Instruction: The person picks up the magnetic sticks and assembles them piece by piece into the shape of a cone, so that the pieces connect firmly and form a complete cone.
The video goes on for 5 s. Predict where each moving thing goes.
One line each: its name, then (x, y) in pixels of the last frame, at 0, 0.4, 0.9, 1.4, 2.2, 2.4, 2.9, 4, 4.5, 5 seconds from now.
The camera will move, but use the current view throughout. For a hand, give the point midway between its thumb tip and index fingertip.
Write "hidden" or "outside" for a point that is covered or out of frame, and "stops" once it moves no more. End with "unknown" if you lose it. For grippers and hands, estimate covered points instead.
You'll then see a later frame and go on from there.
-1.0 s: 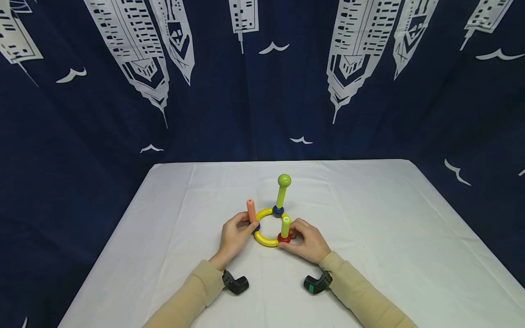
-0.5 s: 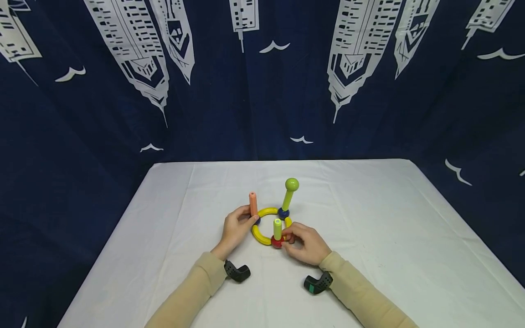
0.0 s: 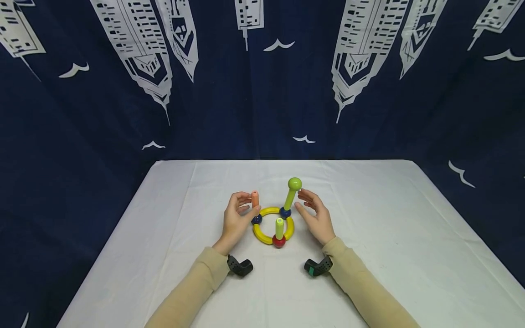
orange magnetic stick: (256, 202) (257, 201) (260, 201) (262, 201) (264, 203) (264, 204) (265, 203) (264, 207) (265, 210) (267, 212)
green magnetic stick with green ball: (291, 195) (289, 195) (283, 196) (279, 196) (277, 197) (278, 197) (278, 198) (279, 200) stops
left hand: (259, 201) (263, 197) (268, 197) (270, 197) (271, 194) (270, 187) (276, 184) (278, 191) (280, 196) (281, 198)
right hand: (304, 197) (291, 192) (284, 194) (281, 194) (286, 195) (293, 199) (290, 219) (283, 218) stops

